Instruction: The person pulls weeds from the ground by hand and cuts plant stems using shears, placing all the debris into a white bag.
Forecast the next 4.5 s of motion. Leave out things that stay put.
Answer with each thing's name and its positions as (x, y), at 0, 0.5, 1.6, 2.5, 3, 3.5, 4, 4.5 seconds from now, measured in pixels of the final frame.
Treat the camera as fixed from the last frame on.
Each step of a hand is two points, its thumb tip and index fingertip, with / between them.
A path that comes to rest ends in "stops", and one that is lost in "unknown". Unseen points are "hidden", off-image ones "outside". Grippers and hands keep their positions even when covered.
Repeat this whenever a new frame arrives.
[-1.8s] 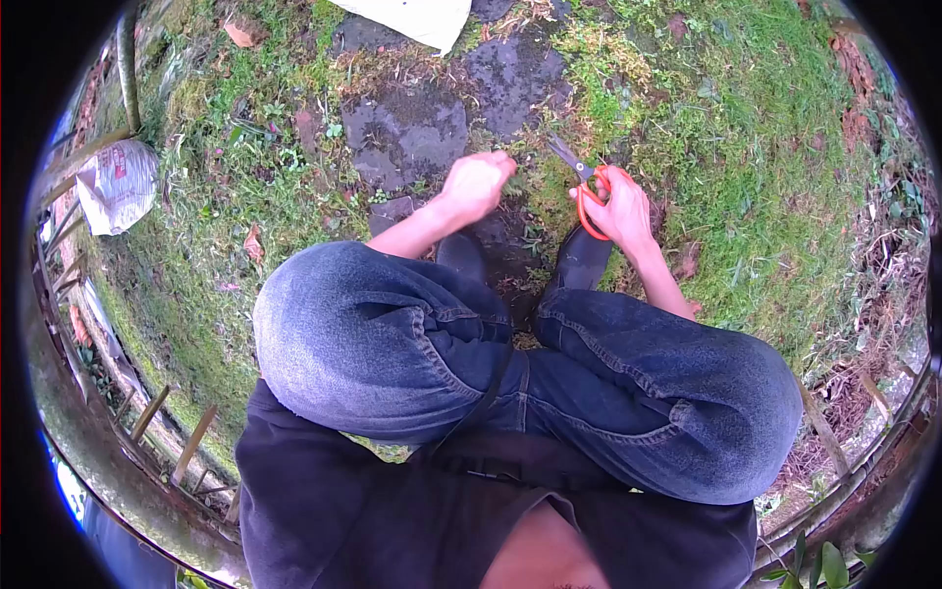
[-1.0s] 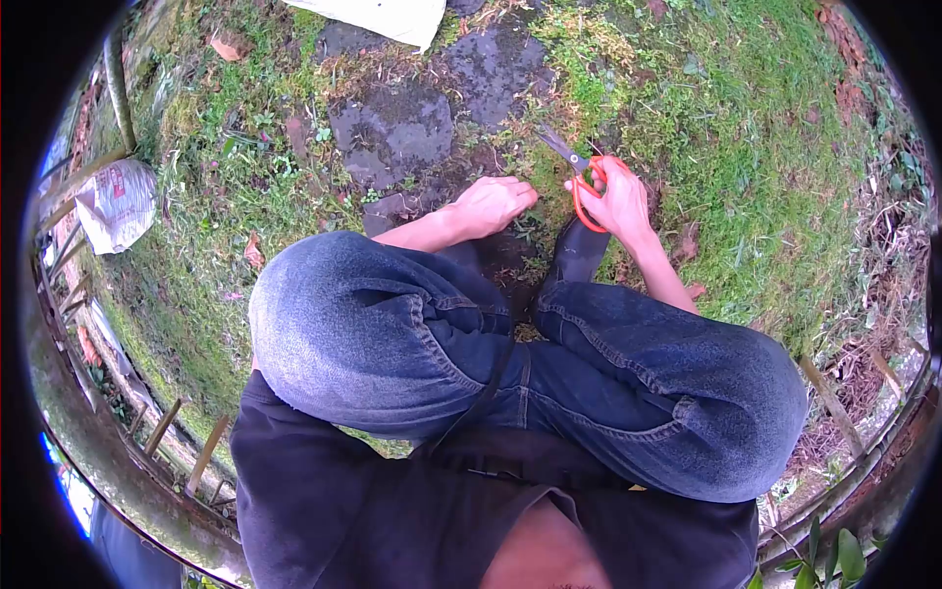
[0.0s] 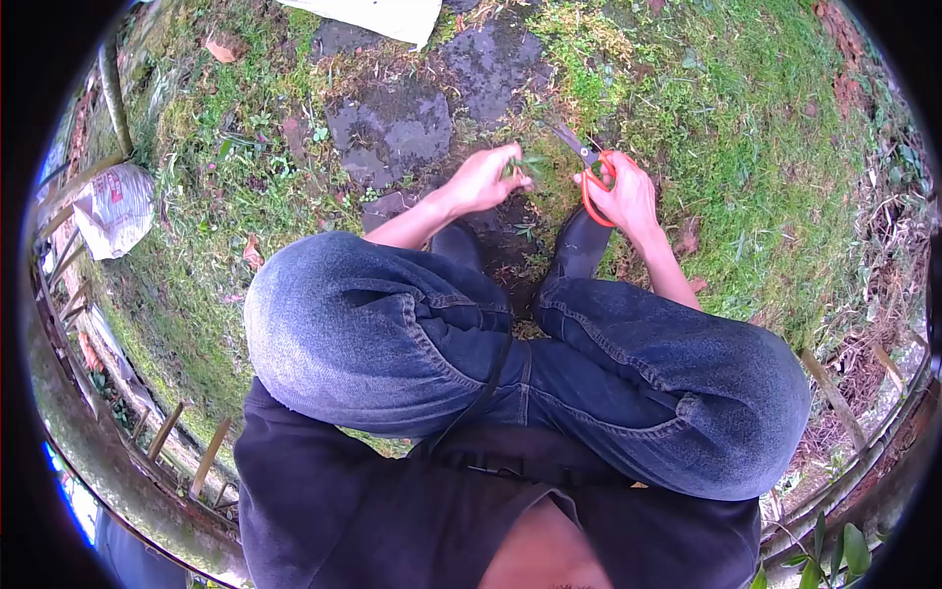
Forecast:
orange-handled shears: (590, 161) (591, 164) (588, 153) (560, 111) (567, 123) (574, 133) stops
bunch of leafy green weeds: (523, 163) hidden (474, 76) hidden hidden hidden hidden hidden
left hand: (522, 177)/(514, 171) (522, 238)/(538, 217) (475, 81)/(472, 82) unknown
right hand: (578, 178)/(604, 164) (579, 184)/(604, 169) (578, 172)/(607, 167) (548, 133)/(580, 123) unknown

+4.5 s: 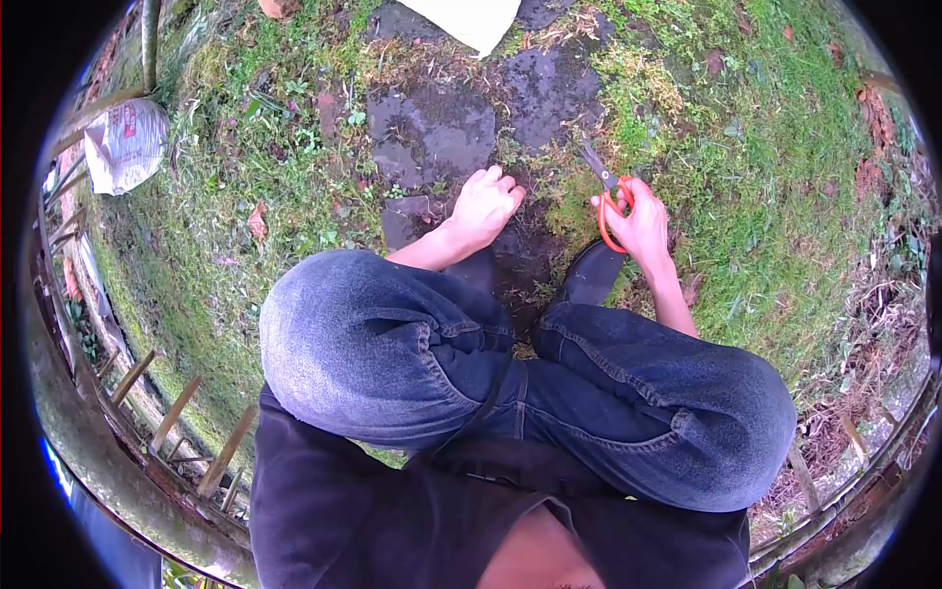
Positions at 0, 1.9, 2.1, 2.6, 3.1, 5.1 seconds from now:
orange-handled shears: (609, 186) hidden (581, 177) (569, 176) (569, 177) (575, 153)

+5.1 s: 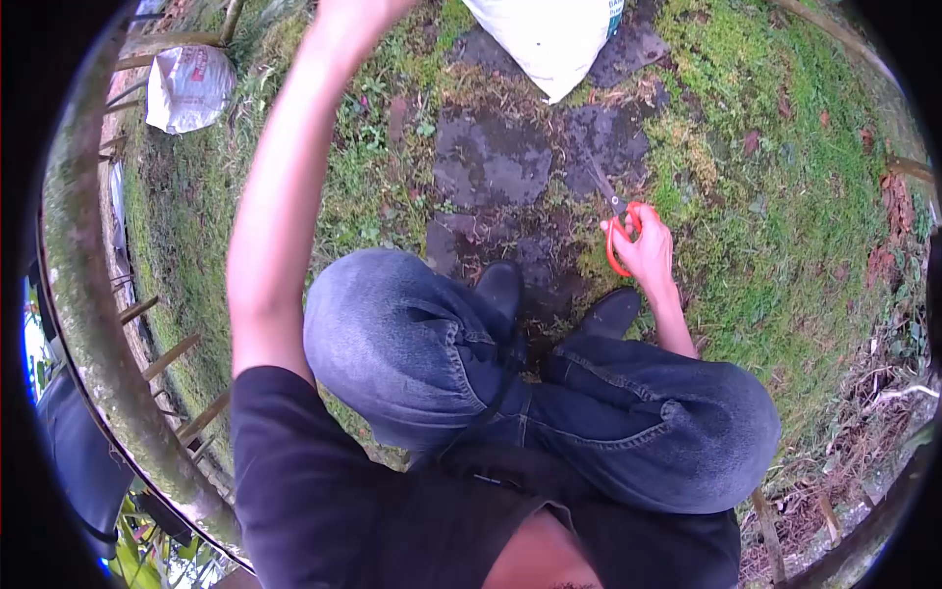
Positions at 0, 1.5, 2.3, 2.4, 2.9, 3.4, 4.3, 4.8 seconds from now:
orange-handled shears: (615, 206) (588, 224) (628, 207) (634, 219) (676, 249) (723, 286) (748, 291) (735, 330)
left hand: outside (488, 165)/(486, 163) unknown
right hand: (605, 225)/(630, 220) (580, 243)/(604, 230) (613, 222)/(641, 216) (622, 234)/(647, 227) (667, 262)/(681, 264) (714, 281)/(719, 300) (737, 286)/(741, 295) (726, 320)/(727, 333)

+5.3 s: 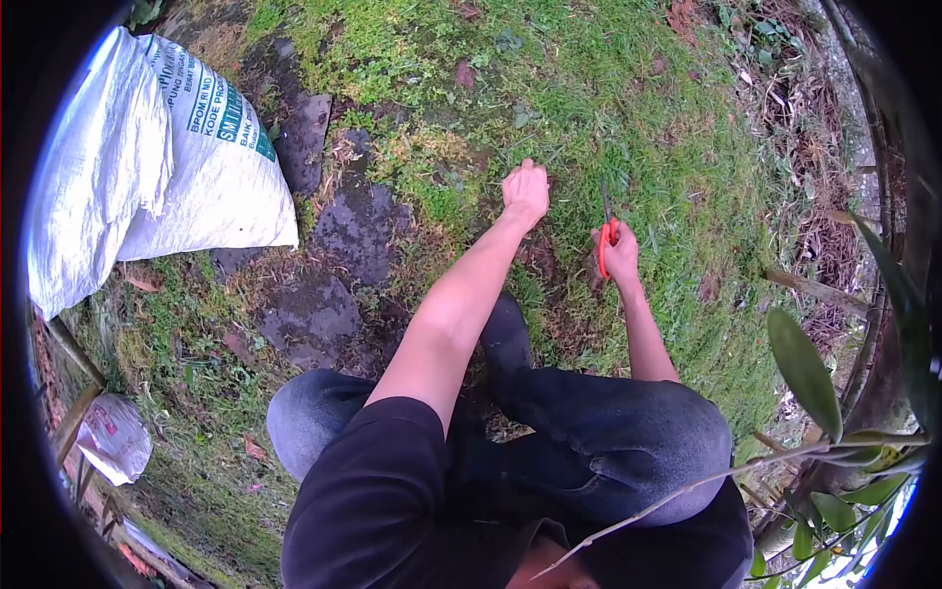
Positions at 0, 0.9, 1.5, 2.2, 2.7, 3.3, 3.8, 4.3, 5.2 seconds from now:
orange-handled shears: (608, 225) (595, 236) (580, 219) (577, 217) (596, 228) (510, 179) (520, 179) (588, 154) (579, 87)
small weed sprig: (551, 159) hidden hidden hidden (518, 114) hidden hidden hidden hidden
left hand: (537, 183)/(538, 182) (541, 179)/(542, 180) (539, 173)/(540, 178) (543, 175)/(541, 175) (520, 101)/(513, 105) unknown
right hand: (593, 229)/(604, 231) (582, 240)/(594, 243) (577, 230)/(597, 223) (575, 229)/(591, 220) (576, 229)/(602, 236) (492, 192)/(524, 188) (499, 191)/(534, 188) (567, 157)/(586, 170) (567, 97)/(580, 98)

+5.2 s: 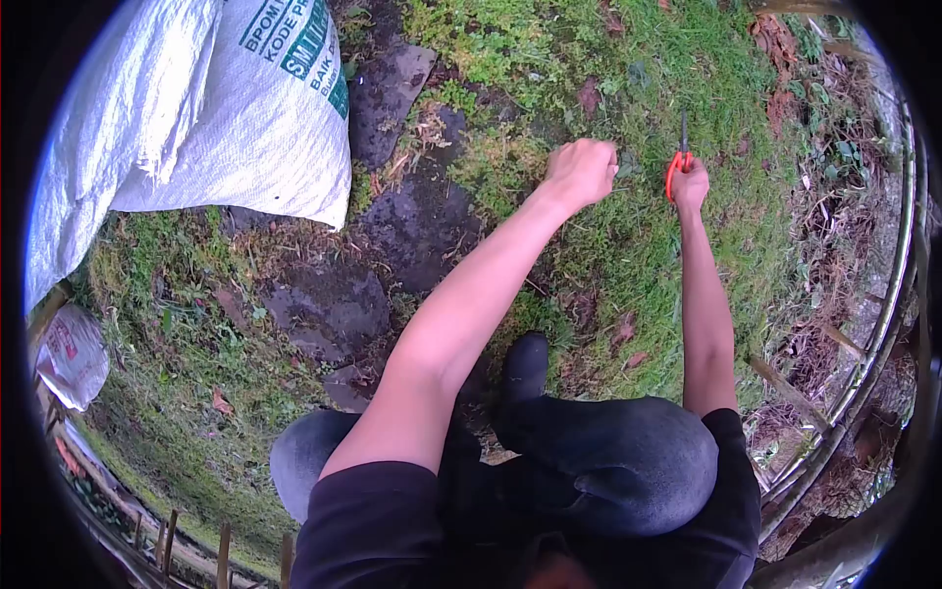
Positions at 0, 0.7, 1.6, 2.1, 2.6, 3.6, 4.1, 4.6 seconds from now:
orange-handled shears: (683, 155) (655, 264) (632, 343) (613, 352) (628, 342) (638, 378) (619, 376) (604, 363)
left hand: (608, 171)/(607, 164) (600, 186)/(599, 178) (568, 339)/(567, 341) (552, 332)/(553, 330) (638, 303)/(632, 281) (610, 355)/(622, 327) (595, 342)/(596, 332) (603, 323)/(597, 319)
right hand: (668, 159)/(678, 164) (634, 265)/(647, 277) (619, 341)/(620, 346) (598, 352)/(608, 363) (619, 338)/(617, 352) (628, 371)/(635, 382) (607, 376)/(619, 384) (594, 371)/(613, 367)

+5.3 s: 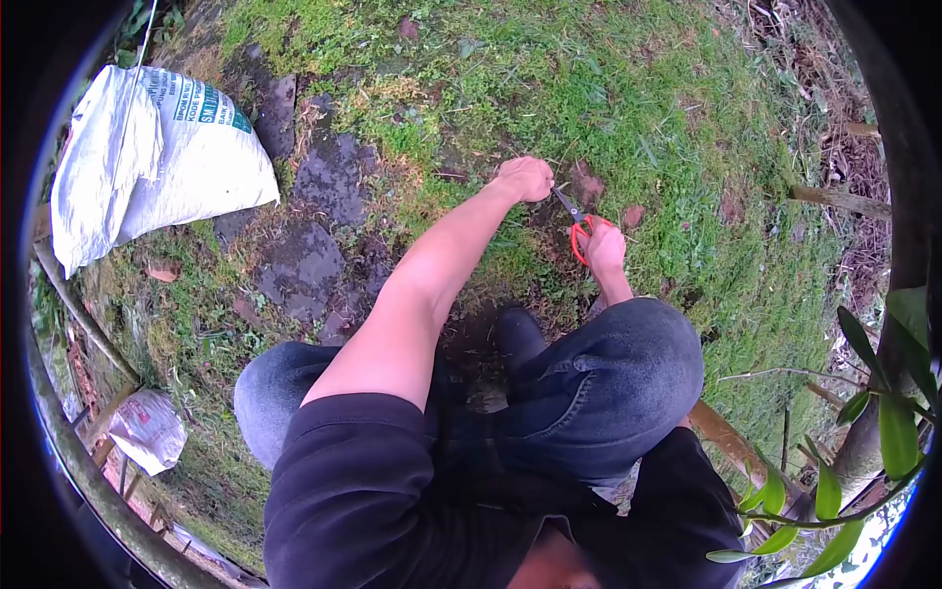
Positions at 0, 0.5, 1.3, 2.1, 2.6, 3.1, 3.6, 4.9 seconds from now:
orange-handled shears: (578, 219) (595, 214) (555, 229) (535, 258) (551, 257) (515, 265) (512, 261) (403, 157)
small bunch of thin weed stems: hidden (548, 159) (509, 219) (489, 221) (499, 228) (467, 214) (463, 209) hidden
left hand: (552, 182)/(549, 182) (539, 159)/(539, 160) (500, 224)/(496, 210) (488, 222)/(483, 209) (488, 256)/(489, 237) (467, 222)/(456, 223) (464, 219)/(453, 221) unknown
right hand: (575, 232)/(591, 224) (578, 213)/(600, 227) (543, 234)/(561, 244) (524, 274)/(551, 266) (536, 269)/(558, 267) (508, 282)/(534, 271) (510, 274)/(529, 257) (394, 182)/(418, 158)

